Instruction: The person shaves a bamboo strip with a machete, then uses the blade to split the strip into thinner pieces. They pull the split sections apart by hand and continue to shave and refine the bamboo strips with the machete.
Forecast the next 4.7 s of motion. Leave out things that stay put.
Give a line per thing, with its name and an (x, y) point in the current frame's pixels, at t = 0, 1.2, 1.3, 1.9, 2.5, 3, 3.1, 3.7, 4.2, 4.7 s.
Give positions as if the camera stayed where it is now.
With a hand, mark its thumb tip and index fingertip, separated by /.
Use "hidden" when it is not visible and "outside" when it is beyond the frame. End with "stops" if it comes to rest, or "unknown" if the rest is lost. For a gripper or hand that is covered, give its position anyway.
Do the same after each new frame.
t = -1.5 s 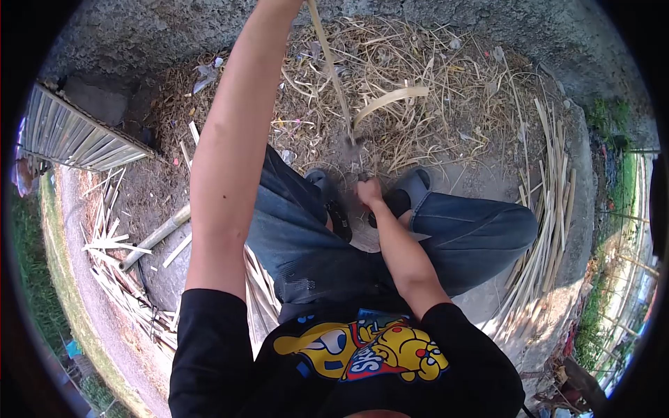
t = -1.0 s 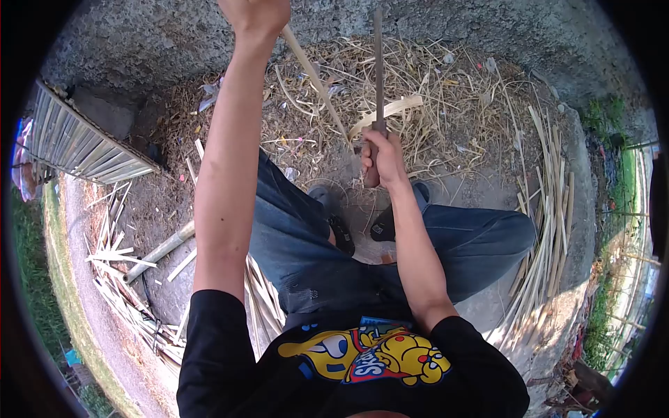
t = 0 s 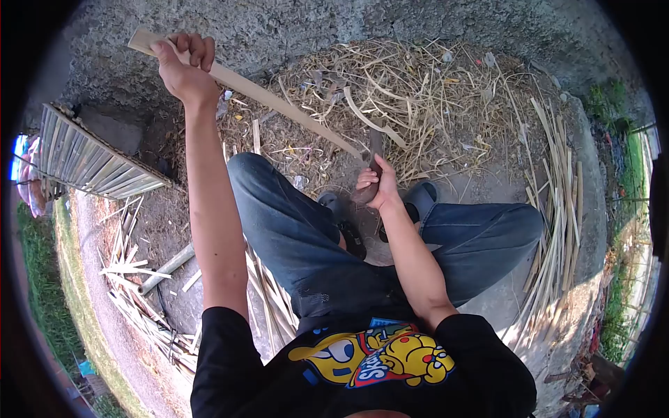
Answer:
machete with wooden handle: (375, 155) (436, 119) (446, 118) (375, 64) (313, 90) (259, 162) (250, 179) (487, 22) (251, 189) (250, 183)
long flat bamboo strip: (251, 90) (274, 144) (288, 145) (331, 147) (300, 170) (301, 130) (301, 122) (255, 166) (279, 141) (262, 180)
left hand: (149, 43)/(185, 42) (299, 137)/(314, 119) (304, 149)/(319, 134) (267, 236)/(263, 241) (263, 261)/(263, 271) (267, 229)/(268, 239) (271, 227)/(273, 236) (233, 278)/(237, 287) (256, 237)/(266, 252) (251, 243)/(261, 262)
right hand: (377, 152)/(373, 170) (382, 113)/(389, 116) (390, 103)/(401, 108) (347, 131)/(360, 126) (332, 125)/(360, 135) (312, 179)/(341, 154) (305, 200)/(336, 174) (480, 29)/(481, 59) (296, 201)/(324, 188) (294, 171)/(324, 160)

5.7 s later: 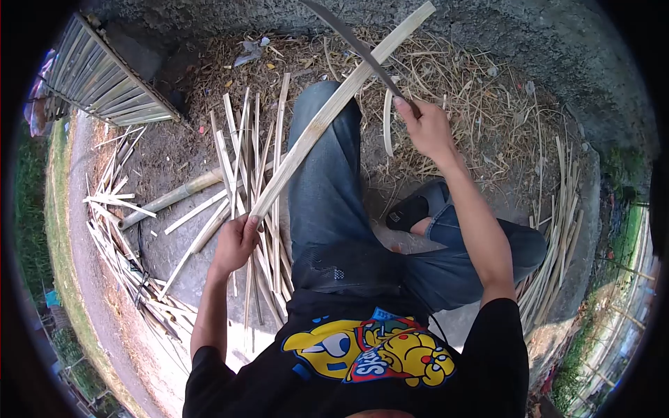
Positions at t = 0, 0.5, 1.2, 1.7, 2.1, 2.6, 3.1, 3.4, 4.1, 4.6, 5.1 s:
machete with wooden handle: (362, 50) (378, 46) (454, 70) (344, 78) (305, 143) (497, 69) (335, 82) (514, 73) (463, 76) (415, 101) (347, 84)
long flat bamboo strip: (329, 112) (321, 120) (325, 118) (321, 121) (333, 114) (323, 126) (330, 120) (304, 120) (193, 130) (265, 147) (326, 154)
left hand: (256, 214)/(256, 231) (244, 229)/(243, 241) (252, 225)/(253, 246) (254, 219)/(257, 242) (254, 221)/(255, 241) (244, 231)/(244, 251) (246, 225)/(242, 242) (238, 245)/(240, 263) (372, 121)/(389, 108) (222, 177)/(200, 150) (285, 196)/(263, 204)
right hand: (396, 100)/(410, 121) (399, 86)/(415, 103) (460, 92)/(459, 114) (388, 111)/(407, 110) (365, 132)/(388, 124) (497, 84)/(486, 102) (392, 112)/(412, 119) (505, 85)/(498, 100) (408, 125)/(414, 101) (395, 147)/(402, 140) (368, 156)/(389, 158)

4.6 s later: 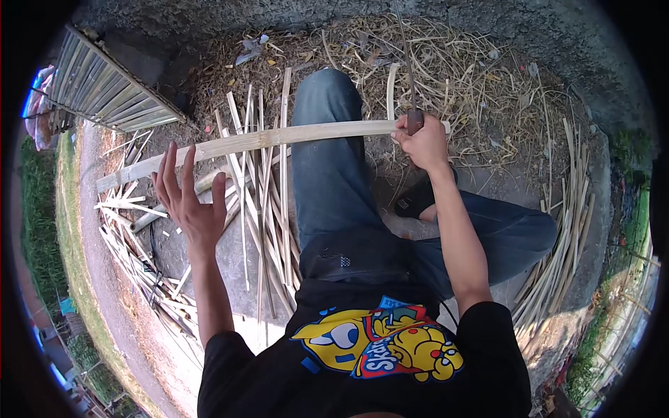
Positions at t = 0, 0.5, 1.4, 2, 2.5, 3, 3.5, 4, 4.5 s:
machete with wooden handle: (412, 84) (341, 70) (424, 49) (513, 90) (375, 69) (410, 76) (418, 125) (391, 130) (408, 74)
long flat bamboo strip: (267, 138) (326, 140) (352, 146) (274, 126) (303, 143) (279, 149) (281, 147) (252, 63) (303, 15)
left hand: (223, 168)/(200, 143) (287, 184)/(267, 194) (274, 218)/(267, 235) (220, 234)/(210, 256) (244, 215)/(227, 231) (220, 196)/(211, 170) (313, 209)/(297, 170) (192, 74)/(272, 60) (269, 5)/(310, 17)
right hand: (395, 130)/(402, 123) (366, 139)/(388, 141) (431, 91)/(441, 106) (508, 92)/(508, 110) (410, 114)/(426, 126) (366, 101)/(378, 111) (394, 110)/(395, 112) (377, 128)/(374, 137) (406, 100)/(389, 120)

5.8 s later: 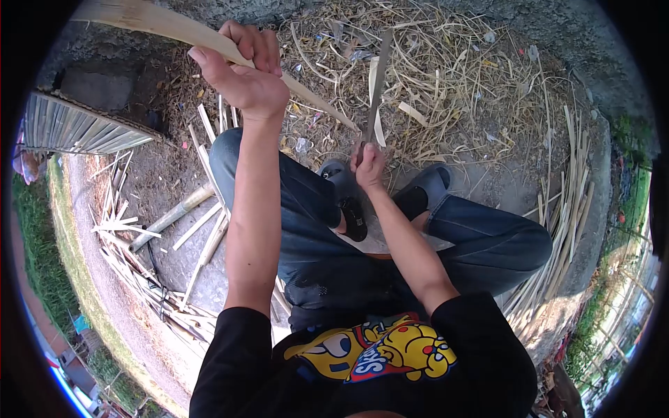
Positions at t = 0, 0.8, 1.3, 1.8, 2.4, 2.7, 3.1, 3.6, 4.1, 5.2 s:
machete with wooden handle: (374, 104) (439, 71) (378, 154) (367, 144) (367, 145) (383, 111) (377, 166) (402, 97) (382, 121) (375, 131)
long flat bamboo strip: (230, 50) (220, 51) (209, 61) (242, 36) (259, 37) (225, 53) (223, 55) (239, 54) (220, 60) (216, 66)
left hand: (170, 58)/(245, 50) (163, 73)/(239, 59) (163, 78)/(226, 63) (185, 51)/(251, 42) (195, 47)/(258, 38) (177, 65)/(239, 53) (179, 79)/(242, 66) (185, 67)/(249, 58) (159, 79)/(233, 62) (164, 84)/(226, 67)
right hand: (368, 144)/(359, 158) (434, 107)/(408, 114) (382, 164)/(377, 182) (377, 155)/(372, 173) (375, 150)/(368, 167) (388, 130)/(373, 152) (378, 170)/(377, 186) (388, 135)/(373, 153) (389, 135)/(375, 157) (379, 163)/(377, 176)

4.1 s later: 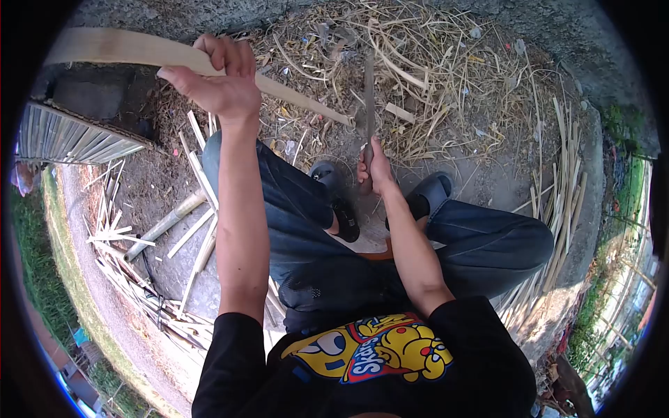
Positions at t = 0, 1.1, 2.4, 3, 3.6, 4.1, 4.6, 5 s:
machete with wooden handle: (369, 120) (363, 130) (307, 115) (323, 96) (269, 192) (248, 212) (348, 78) (356, 104)
long flat bamboo strip: (204, 63) (201, 69) (235, 193) (234, 216) (261, 205) (273, 202) (267, 205) (260, 209)
left hand: (145, 83)/(217, 65) (151, 88)/(210, 70) (166, 294)/(175, 286) (223, 257)/(206, 267) (246, 252)/(228, 252) (261, 244)/(244, 253) (248, 263)/(231, 271) (242, 263)/(227, 272)
right hand: (377, 134)/(363, 156) (368, 162)/(366, 175) (333, 176)/(351, 172) (366, 149)/(391, 145) (325, 201)/(345, 175) (310, 210)/(336, 187) (379, 137)/(403, 138) (371, 130)/(371, 155)

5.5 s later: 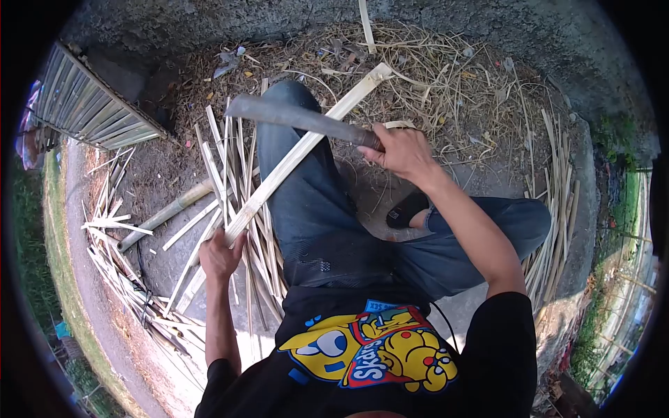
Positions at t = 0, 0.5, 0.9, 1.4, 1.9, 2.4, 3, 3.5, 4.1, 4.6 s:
machete with wooden handle: (308, 120) (385, 82) (297, 132) (382, 59) (298, 135) (411, 76) (526, 101) (490, 77) (414, 59) (485, 82)
long flat bamboo strip: (274, 180) (282, 170) (292, 157) (286, 165) (298, 156) (294, 162) (268, 171) (280, 160) (270, 171) (270, 161)
left hand: (241, 231)/(225, 235) (251, 217)/(231, 228) (258, 218)/(241, 230) (257, 212)/(238, 223) (261, 209)/(244, 218) (266, 201)/(245, 212) (234, 235)/(225, 243) (237, 220)/(222, 230) (227, 229)/(211, 237) (232, 228)/(219, 237)
right hand: (368, 136)/(389, 129) (393, 103)/(392, 125) (347, 160)/(369, 146) (399, 95)/(406, 115) (354, 154)/(376, 140) (421, 92)/(414, 115) (515, 102)/(509, 121) (495, 94)/(482, 108) (437, 101)/(446, 115) (485, 95)/(476, 110)

